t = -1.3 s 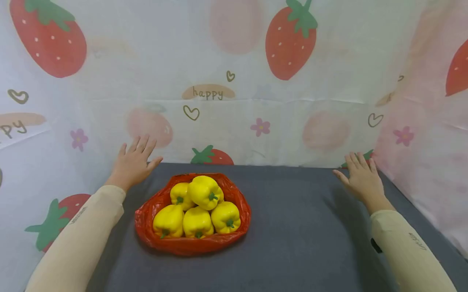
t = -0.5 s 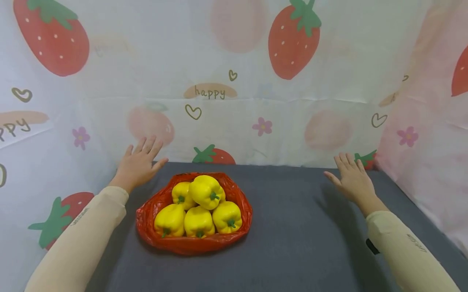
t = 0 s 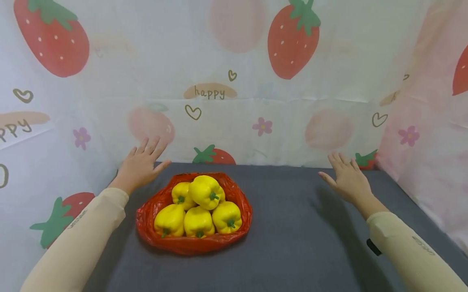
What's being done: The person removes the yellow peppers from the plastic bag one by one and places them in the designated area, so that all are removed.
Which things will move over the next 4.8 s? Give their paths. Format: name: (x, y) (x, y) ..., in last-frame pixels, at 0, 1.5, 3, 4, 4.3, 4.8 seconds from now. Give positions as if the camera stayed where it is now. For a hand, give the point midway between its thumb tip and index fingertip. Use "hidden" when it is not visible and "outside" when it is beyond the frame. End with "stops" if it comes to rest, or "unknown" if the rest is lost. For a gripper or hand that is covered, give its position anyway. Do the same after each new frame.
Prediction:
left hand: (171, 152) (174, 163) (160, 181) (157, 195) stops

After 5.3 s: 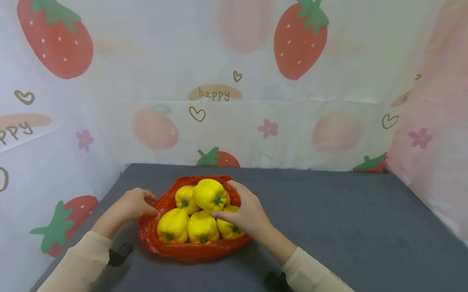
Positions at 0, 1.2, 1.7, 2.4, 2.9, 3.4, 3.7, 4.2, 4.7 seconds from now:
yellow bell pepper: (210, 195) (210, 195) (209, 195) (214, 192) (228, 189) (246, 184) (260, 182) (279, 180) (293, 181)
right hand: (219, 193) (211, 190) (210, 189) (215, 189) (230, 187) (246, 183) (259, 181) (277, 179) (290, 180)

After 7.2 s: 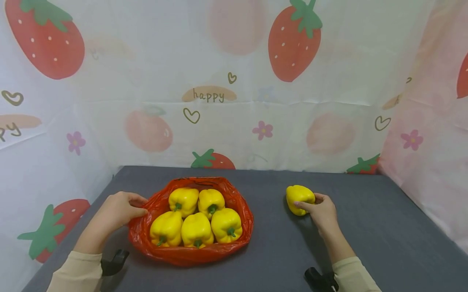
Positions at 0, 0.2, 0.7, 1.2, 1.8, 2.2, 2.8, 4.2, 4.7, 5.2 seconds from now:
right hand: (298, 195) (299, 195) (301, 195) (302, 192) (298, 183) (280, 186) (254, 194) (224, 208) (221, 211) (221, 213)

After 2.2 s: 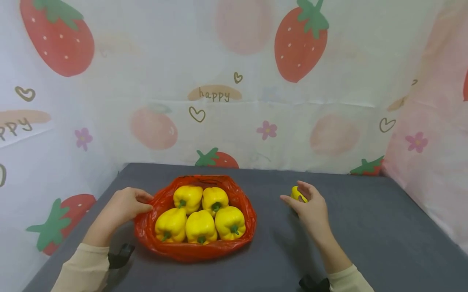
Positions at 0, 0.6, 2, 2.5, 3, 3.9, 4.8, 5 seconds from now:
yellow bell pepper: (230, 223) (230, 223) (230, 223) (229, 222) (230, 222) (236, 207) (277, 187) (289, 185)
right hand: (283, 185) (258, 193) (228, 206) (225, 209) (224, 211) (234, 195) (273, 178) (284, 175)

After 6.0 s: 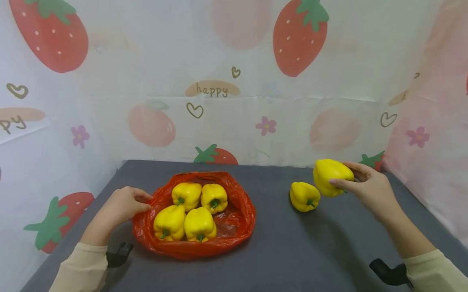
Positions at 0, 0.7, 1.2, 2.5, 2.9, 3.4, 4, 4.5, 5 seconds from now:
yellow bell pepper: (333, 178) (344, 181) (343, 188) (343, 197) stops
right hand: (328, 167) (338, 171) (337, 178) (336, 185) (337, 185) (324, 172) (279, 180) (249, 192) (222, 204)

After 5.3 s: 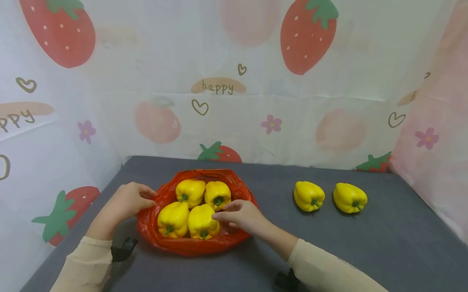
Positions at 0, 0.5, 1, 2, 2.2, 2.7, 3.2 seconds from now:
yellow bell pepper: (203, 221) (204, 221) (203, 221) (218, 210) (232, 202) (272, 187) (308, 178)
right hand: (217, 208) (210, 211) (208, 213) (226, 199) (239, 193) (276, 179) (308, 172)

